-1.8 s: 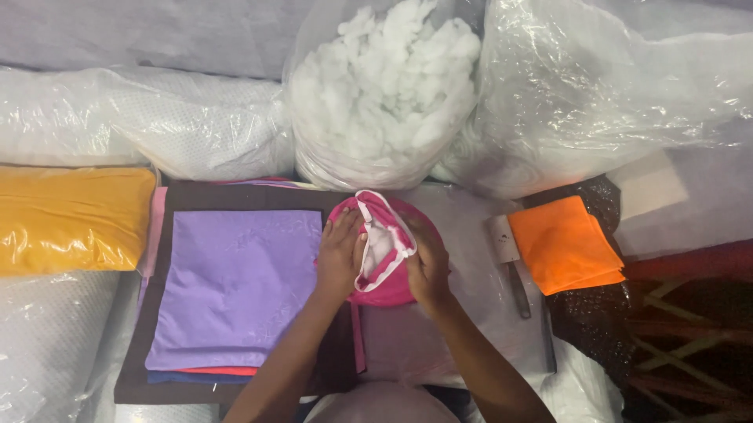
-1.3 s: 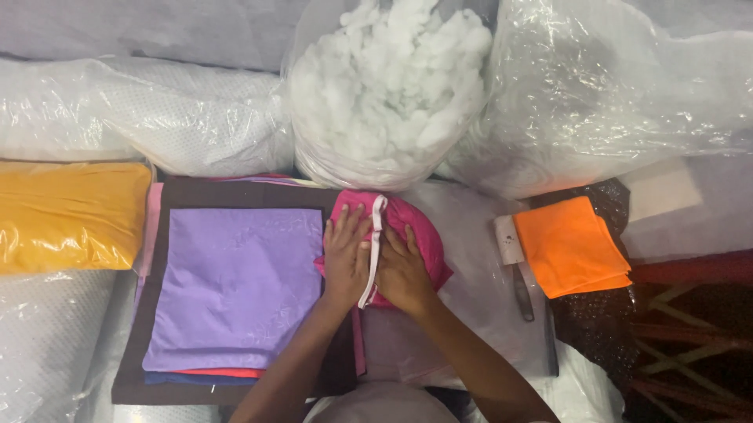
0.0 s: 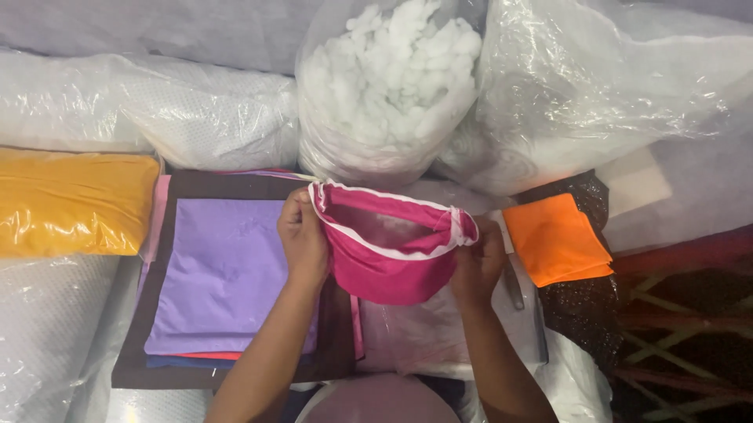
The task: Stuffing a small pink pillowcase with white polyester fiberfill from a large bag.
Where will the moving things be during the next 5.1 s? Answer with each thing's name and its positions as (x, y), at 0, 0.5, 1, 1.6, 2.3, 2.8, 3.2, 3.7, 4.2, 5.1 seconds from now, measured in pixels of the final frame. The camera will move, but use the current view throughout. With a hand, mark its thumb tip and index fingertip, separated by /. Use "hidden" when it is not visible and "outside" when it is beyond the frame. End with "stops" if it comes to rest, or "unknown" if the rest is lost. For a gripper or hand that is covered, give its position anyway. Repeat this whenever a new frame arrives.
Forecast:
left hand: (304, 191)/(324, 194) (307, 196)/(324, 199) (308, 189)/(323, 189) (352, 211)/(346, 207) (326, 196)/(325, 187) (331, 209)/(333, 175) (326, 178)/(330, 170) (312, 184)/(320, 185) (311, 187)/(307, 172) (385, 226)/(383, 210)
right hand: (461, 228)/(464, 229) (464, 218)/(448, 205) (468, 216)/(465, 207) (476, 223)/(462, 204) (492, 219)/(494, 206) (489, 239)/(488, 202) (489, 211)/(493, 201) (485, 214)/(487, 202) (488, 214)/(480, 204) (393, 220)/(394, 207)

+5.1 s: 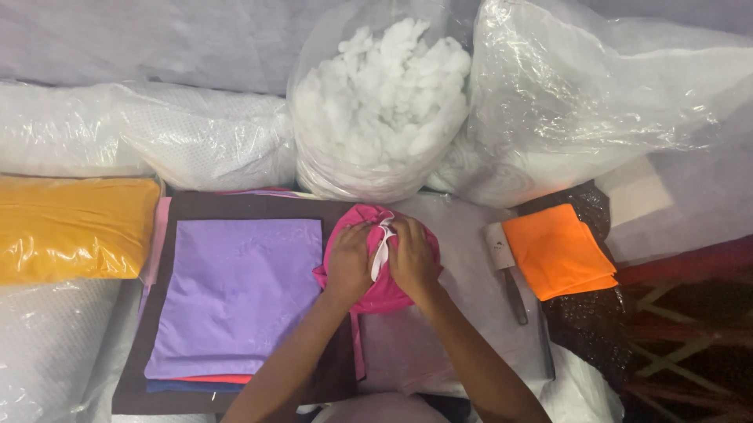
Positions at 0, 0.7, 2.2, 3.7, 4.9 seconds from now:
left hand: (382, 243)/(379, 227) (360, 233)/(362, 222) (297, 203)/(295, 197) (348, 285)/(320, 243) (322, 235)/(336, 213)
right hand: (389, 237)/(390, 224) (396, 237)/(399, 224) (472, 236)/(482, 220) (404, 255)/(402, 247) (396, 269)/(395, 241)

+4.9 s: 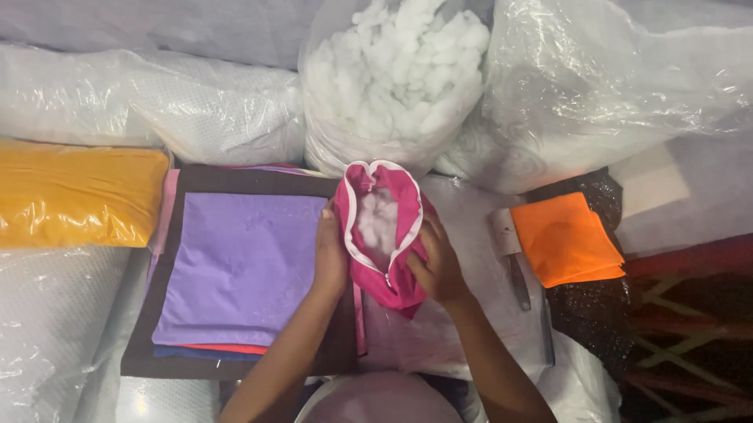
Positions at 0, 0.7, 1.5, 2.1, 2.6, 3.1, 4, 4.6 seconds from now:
pink pillowcase with white zipper: (384, 237) (390, 232) (393, 239) (394, 233) (382, 235) (385, 242) (406, 244) (397, 241)
left hand: (331, 209)/(346, 189) (360, 220)/(357, 190) (364, 216)/(365, 184) (348, 216)/(354, 191) (340, 217)/(349, 197) (334, 220)/(354, 203) (303, 229)/(333, 209) (353, 235)/(344, 202)
right hand: (403, 247)/(404, 219) (370, 252)/(364, 217) (412, 220)/(412, 190) (369, 238)/(364, 211) (402, 226)/(394, 201) (398, 236)/(371, 204) (416, 243)/(420, 212) (441, 225)/(459, 203)

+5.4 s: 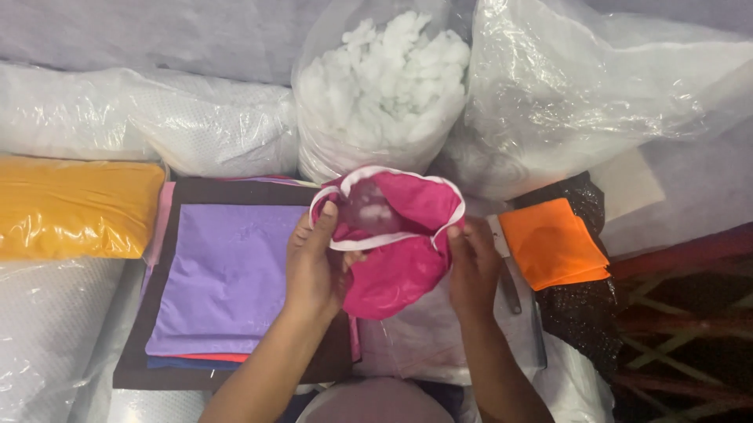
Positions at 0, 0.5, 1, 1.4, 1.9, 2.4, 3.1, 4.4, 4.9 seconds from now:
pink pillowcase with white zipper: (391, 241) (383, 227) (377, 232) (376, 217) (379, 223) (376, 221) (370, 218) stops
small white fiberfill tuft: hidden hidden hidden hidden hidden hidden (340, 99) (395, 162) (387, 175)
left hand: (332, 203)/(337, 219) (320, 203)/(325, 220) (345, 196)/(334, 185) (300, 181)/(300, 184) (302, 177)/(301, 184) (320, 179)/(305, 168) (290, 184)/(281, 166) (356, 84)/(357, 69) (313, 73)/(342, 70)
right hand: (456, 233)/(445, 235) (455, 193)/(464, 168) (408, 229)/(409, 193) (444, 188)/(436, 187) (457, 186)/(441, 195) (455, 200)/(439, 189) (337, 118)/(329, 89) (394, 168)/(390, 145) (397, 173)/(396, 177)

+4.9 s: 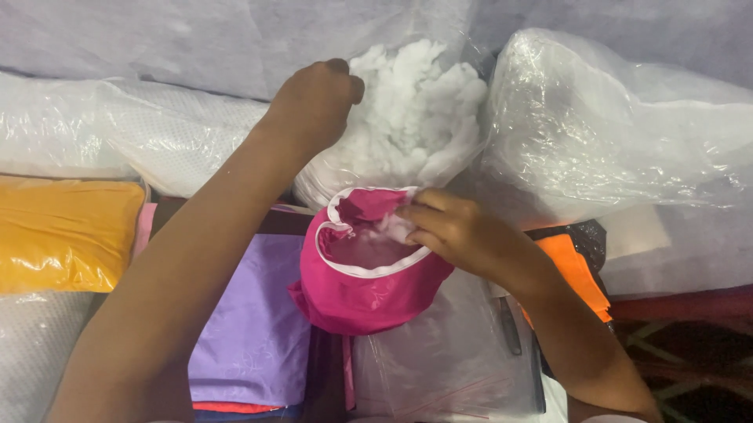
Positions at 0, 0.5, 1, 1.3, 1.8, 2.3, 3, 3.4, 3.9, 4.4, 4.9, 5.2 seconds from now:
fluffy white fiberfill clump: hidden hidden (386, 92) (374, 63) (380, 62) (418, 49) (489, 35) (443, 202) (396, 119) (431, 171) (410, 232) (399, 246)
left hand: (318, 104)/(350, 101) (323, 124)/(334, 120) (372, 88)/(385, 72) (372, 72)/(383, 49) (337, 37)/(370, 30) (402, 63)/(400, 72) (340, 50)/(323, 60) (339, 32)/(328, 39) (401, 121)/(394, 109) (426, 171)/(445, 142) (387, 240)/(398, 212) (376, 304)/(376, 245)
right hand: (411, 228)/(409, 230) (410, 224)/(394, 231) (364, 125)/(387, 62) (366, 110)/(387, 51) (406, 75)/(416, 72) (428, 58)/(441, 60) (505, 57)/(513, 42) (478, 218)/(470, 204) (384, 238)/(352, 237) (444, 169)/(452, 158) (427, 233)/(422, 227) (418, 276)/(417, 246)

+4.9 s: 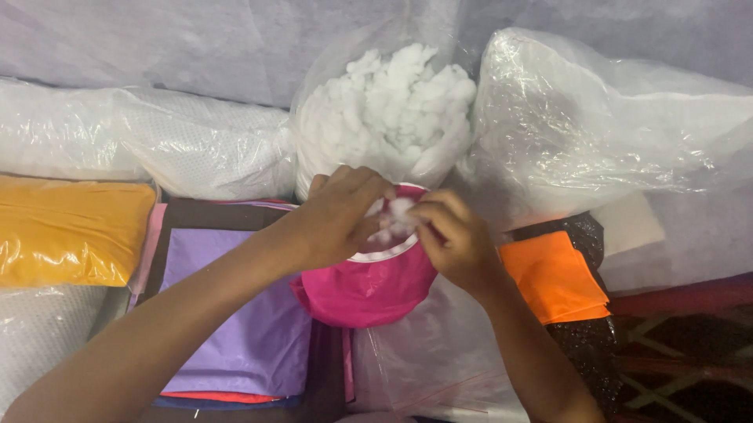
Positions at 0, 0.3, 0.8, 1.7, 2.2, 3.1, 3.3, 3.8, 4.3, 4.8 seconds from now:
fluffy white fiberfill clump: (397, 214) (385, 226) (385, 226) (385, 226) hidden hidden hidden hidden hidden hidden
wispy white fiberfill tuft: hidden hidden hidden hidden (402, 155) (357, 120) (361, 95) (390, 115) (386, 237) (383, 234)
left hand: (380, 228)/(390, 202) (369, 287)/(369, 232) (355, 274)/(365, 241) (351, 270)/(358, 250) (351, 268)/(361, 231) (339, 120)/(346, 120) (329, 89)/(347, 88) (345, 121)/(352, 119) (357, 245)/(368, 221) (352, 268)/(349, 247)
right hand: (418, 222)/(412, 215) (410, 262)/(409, 234) (433, 281)/(430, 281) (424, 261)/(417, 250) (403, 160)/(394, 139) (364, 130)/(365, 126) (373, 104)/(372, 86) (423, 121)/(434, 97) (418, 267)/(415, 232) (414, 266)/(415, 254)

